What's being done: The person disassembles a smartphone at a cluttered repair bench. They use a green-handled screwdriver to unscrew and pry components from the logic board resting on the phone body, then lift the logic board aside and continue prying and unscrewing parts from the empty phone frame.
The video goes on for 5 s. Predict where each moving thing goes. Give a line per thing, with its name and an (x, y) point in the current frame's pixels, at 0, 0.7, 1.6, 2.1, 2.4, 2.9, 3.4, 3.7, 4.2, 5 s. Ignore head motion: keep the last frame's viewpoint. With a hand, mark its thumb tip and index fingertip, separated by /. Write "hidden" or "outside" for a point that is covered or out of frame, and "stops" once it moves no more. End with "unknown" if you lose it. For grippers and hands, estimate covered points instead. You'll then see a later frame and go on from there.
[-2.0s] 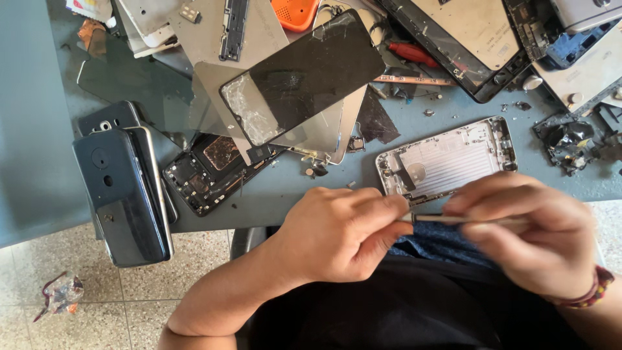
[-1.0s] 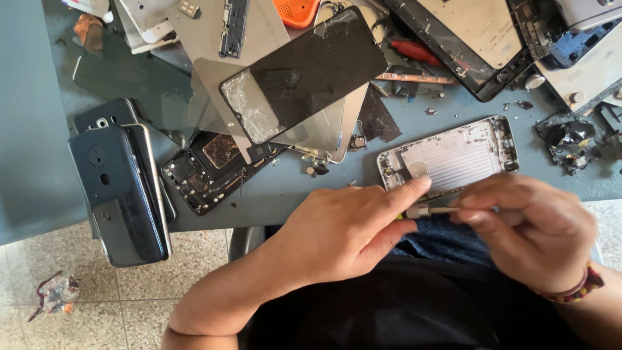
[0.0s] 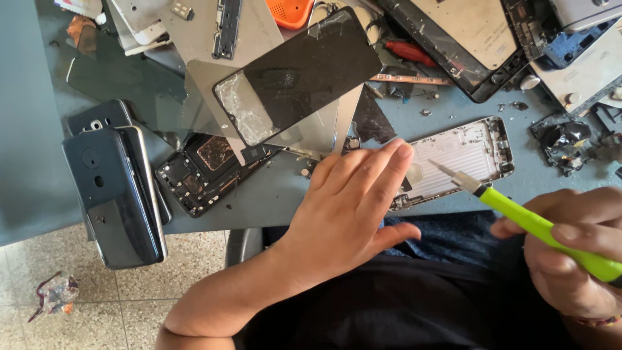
green-handled screwdriver: (530, 221) (480, 212) (467, 208) (464, 209) (465, 207) (466, 209) (455, 208) (456, 207) (458, 203) (461, 202)
left hand: (417, 236)/(404, 150) (427, 223)/(393, 145) (430, 227)/(388, 144) (428, 227)/(390, 145) (428, 228)/(391, 147) (428, 228)/(393, 142) (426, 223)/(393, 142) stops
right hand: (557, 256)/(568, 229) (479, 234)/(502, 213) (465, 230)/(488, 214) (462, 233)/(479, 219) (470, 227)/(483, 212) (456, 219)/(481, 195) (449, 227)/(461, 203) (453, 226)/(454, 212) (453, 223)/(460, 213) (459, 216)/(452, 205)

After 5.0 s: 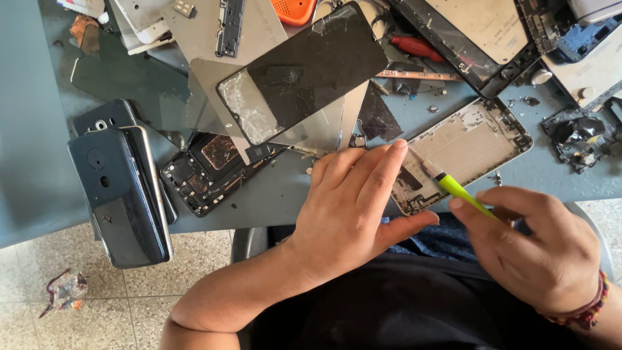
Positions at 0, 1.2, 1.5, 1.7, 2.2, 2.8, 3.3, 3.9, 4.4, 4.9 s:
green-handled screwdriver: (469, 200) (475, 195) (478, 198) (472, 191) (473, 188) (473, 190) (490, 198) (484, 218) (497, 220) (500, 209)
left hand: (433, 221)/(398, 139) (433, 221)/(402, 143) (431, 220)/(401, 143) (431, 218)/(401, 143) (432, 220)/(402, 143) (430, 219)/(404, 145) (425, 213)/(406, 144) (402, 196)/(409, 172) (389, 194)/(386, 184) (351, 158)/(361, 138)
right hand: (467, 214)/(461, 203) (476, 214)/(471, 194) (465, 214)/(481, 180) (472, 204)/(474, 184) (472, 203)/(478, 178) (477, 202)/(480, 187) (485, 204)/(495, 184) (476, 222)/(489, 209) (488, 219)/(506, 204) (489, 212)/(503, 195)

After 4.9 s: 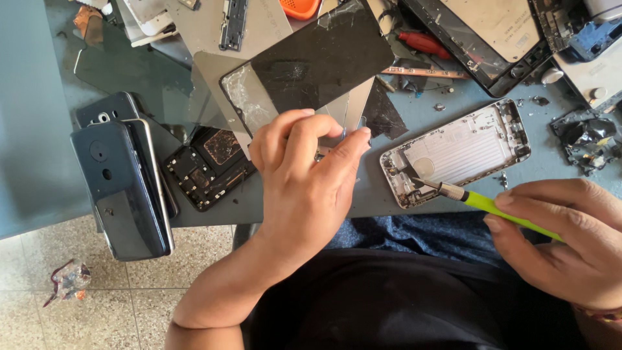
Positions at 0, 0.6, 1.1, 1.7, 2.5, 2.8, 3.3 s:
green-handled screwdriver: (505, 211) (507, 206) (523, 191) (543, 208) (506, 215) (483, 209) (477, 214)
left hand: (354, 156)/(364, 135) (369, 157)/(365, 125) (417, 237)/(404, 176) (415, 222)/(404, 171) (417, 223)/(404, 156) (419, 225)/(403, 157) (416, 225)/(396, 167)
right hand: (494, 214)/(509, 196) (501, 214)/(525, 192) (533, 207)/(545, 189) (551, 225)/(568, 193) (499, 223)/(535, 209) (478, 222)/(502, 208) (473, 229)/(499, 219)

